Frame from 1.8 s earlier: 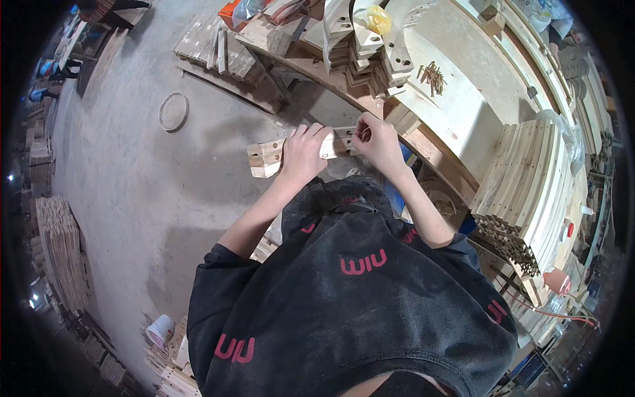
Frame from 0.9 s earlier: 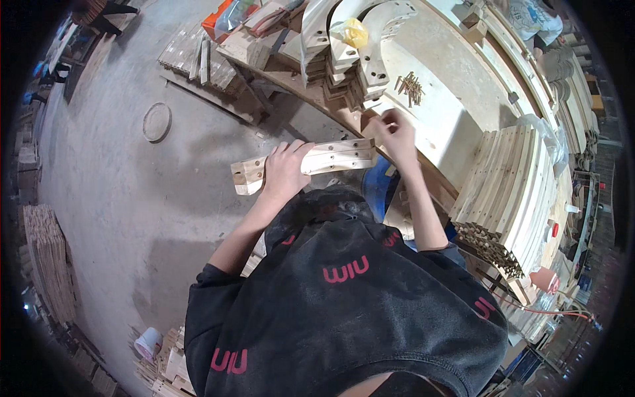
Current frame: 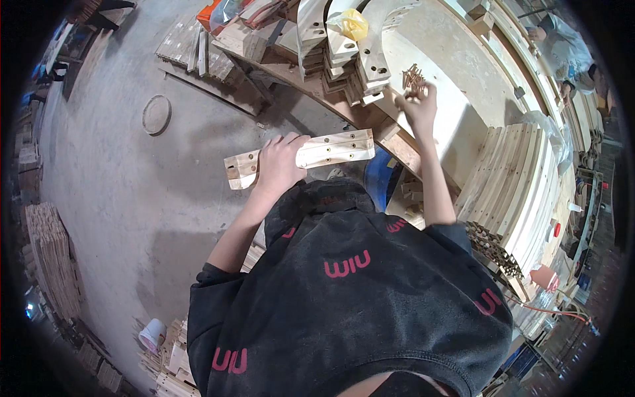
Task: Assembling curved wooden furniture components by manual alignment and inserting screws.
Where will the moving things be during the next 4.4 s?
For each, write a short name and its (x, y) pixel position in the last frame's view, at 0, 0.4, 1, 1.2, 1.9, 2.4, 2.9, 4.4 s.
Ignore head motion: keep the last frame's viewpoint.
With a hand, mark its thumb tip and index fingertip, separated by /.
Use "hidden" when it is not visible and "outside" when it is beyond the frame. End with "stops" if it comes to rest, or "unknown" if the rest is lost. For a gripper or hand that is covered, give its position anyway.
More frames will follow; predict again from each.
bundle of curved wooden pieces with drilled holes: (300, 154) (313, 153) (315, 152) (316, 152) (311, 149) (312, 151) (314, 153) (324, 146)
left hand: (301, 166)/(308, 139) (312, 166)/(322, 139) (317, 166)/(327, 140) (317, 165)/(327, 138) (311, 160)/(320, 135) (310, 164)/(319, 137) (313, 164)/(324, 139) (325, 158)/(335, 132)
right hand: (401, 97)/(416, 89) (352, 153)/(367, 133) (351, 161)/(359, 143) (353, 155)/(363, 137) (409, 85)/(422, 78) (400, 86)/(408, 74) (400, 91)/(405, 76) (361, 153)/(366, 128)

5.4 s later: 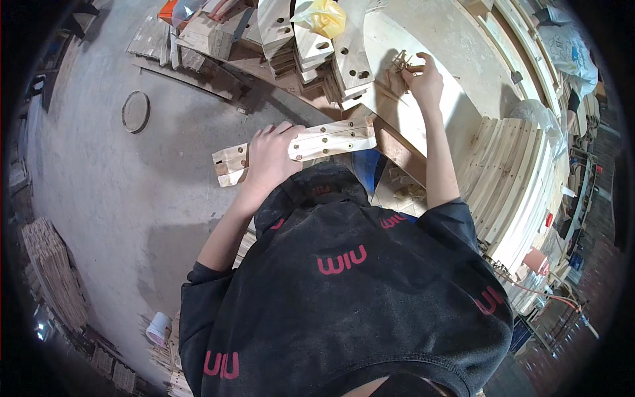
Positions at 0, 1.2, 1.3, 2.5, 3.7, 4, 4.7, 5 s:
bundle of curved wooden pieces with drilled holes: (295, 147) (293, 152) (293, 154) (298, 156) (290, 158) stops
brass screw: hidden hidden hidden (361, 135) (351, 142) (350, 145) hidden hidden
left hand: (297, 160)/(303, 130) (295, 166)/(302, 135) (296, 167)/(303, 136) (299, 166)/(307, 142) (290, 167)/(298, 140) stops
right hand: (406, 71)/(417, 58) (376, 73)/(392, 57) (377, 72)/(393, 55) (362, 129)/(369, 106) (356, 140)/(371, 110) (354, 145)/(361, 117) (354, 133)/(367, 108) (407, 91)/(421, 80)

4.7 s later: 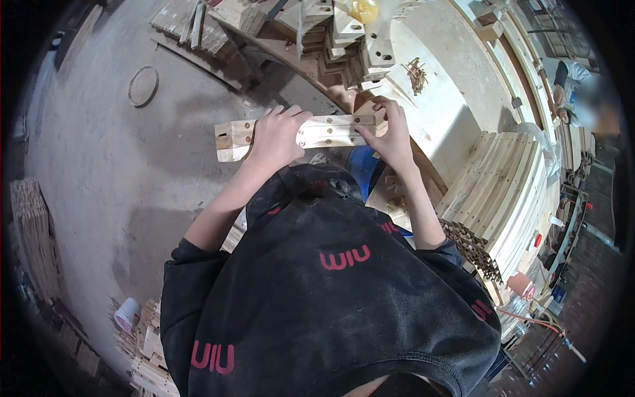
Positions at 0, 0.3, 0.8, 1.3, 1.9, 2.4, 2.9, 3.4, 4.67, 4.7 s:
bundle of curved wooden pieces with drilled holes: (300, 133) (297, 135) (298, 133) (299, 135) (300, 135) (301, 129) (299, 128) (299, 124) (322, 123) (325, 123)
brass screw: hidden hidden hidden hidden (424, 109) (363, 138) (358, 136) hidden hidden hidden
left hand: (295, 145)/(308, 119) (296, 146)/(308, 121) (298, 145)/(309, 120) (298, 149)/(309, 121) (298, 148)/(311, 122) (300, 141)/(312, 116) (299, 141)/(312, 114) (305, 137)/(316, 110) (316, 139)/(330, 114) (319, 139)/(333, 115)
right hand: (365, 120)/(381, 98) (416, 95)/(430, 86) (418, 99)/(431, 89) (418, 106)/(433, 98) (428, 110)/(445, 98) (372, 140)/(372, 102) (366, 140)/(361, 105) (356, 137)/(367, 114) (345, 143)/(338, 151) (347, 141)/(335, 148)

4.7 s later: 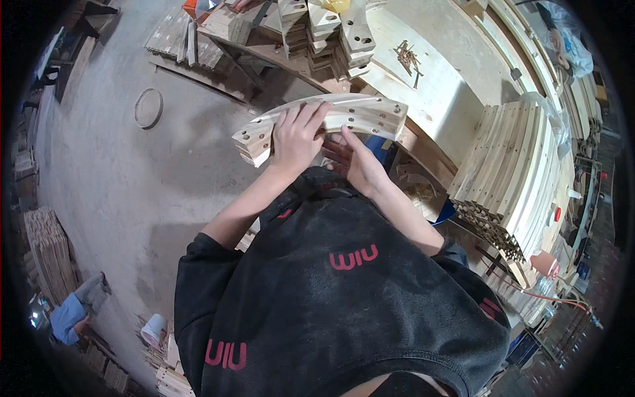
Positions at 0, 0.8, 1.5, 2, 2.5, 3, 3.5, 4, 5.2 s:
bundle of curved wooden pieces with drilled holes: (321, 115) (353, 117) (436, 104) (470, 38) outside outside outside outside outside
left hand: (318, 132)/(327, 106) (344, 163)/(348, 154) (246, 132)/(246, 126) (250, 179)/(251, 180) unknown
right hand: (344, 129)/(335, 138) (381, 120)/(362, 134) (479, 116)/(454, 114) (499, 47)/(483, 52) outside outside outside (434, 43)/(441, 43) (508, 247)/(538, 237)

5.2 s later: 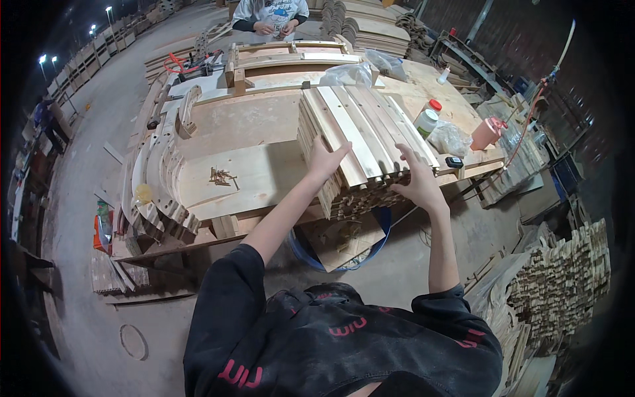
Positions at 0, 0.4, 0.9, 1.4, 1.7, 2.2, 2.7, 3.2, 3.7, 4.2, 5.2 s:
wooden slat with tenon ends: (319, 134) (325, 139) (317, 145) (298, 182) (280, 214) (265, 212) (263, 198) stops
wooden slat with tenon ends: (382, 129) (389, 132) (397, 156) (405, 159) (425, 175) (456, 200) (277, 193) (267, 193) stops
left hand: (349, 145)/(321, 137) (338, 148)/(328, 140) (327, 153)/(313, 141) (303, 194)/(287, 172) (288, 238)/(276, 213) (275, 225)/(262, 207) (270, 199)/(260, 197) (277, 224)/(267, 214) (259, 241)/(259, 239) (260, 274)/(261, 273) (268, 280)/(269, 278)
right hand: (395, 184)/(399, 145) (401, 180)/(400, 154) (421, 205)/(425, 187) (428, 202)/(413, 203) (457, 230)/(452, 215) (416, 232)/(423, 222) (291, 223)/(291, 212) (278, 217)/(277, 208) (325, 203)/(334, 157) (426, 141)/(440, 133) (419, 171)/(427, 144)

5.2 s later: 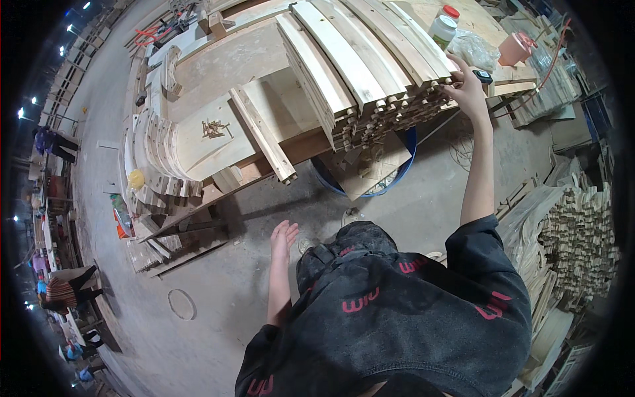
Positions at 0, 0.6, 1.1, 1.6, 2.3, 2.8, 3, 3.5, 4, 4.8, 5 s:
pair of wooden slats with tenon ends: (427, 38) (431, 53) (433, 55) (458, 75) (474, 110) (471, 118) (462, 130) (460, 128) (456, 140) (340, 232) (306, 241)
left hand: (284, 224)/(287, 220) (283, 227)/(287, 223) (291, 218)/(293, 216) (288, 223)/(292, 220) (289, 223)/(293, 220) (291, 223)/(295, 219) (293, 224)/(297, 220) (296, 223)/(299, 220) (298, 224)/(302, 221) (321, 225)/(323, 228) (305, 231)/(311, 231)
right hand: (439, 87)/(446, 55) (457, 107)/(465, 75) (456, 123)/(466, 76) (470, 105)/(479, 88) (470, 130)/(464, 127) (467, 137)/(462, 133) (463, 138)/(456, 136) (456, 150)/(451, 145) (453, 158)/(448, 154) (349, 226)/(341, 235) (316, 258)/(319, 264)

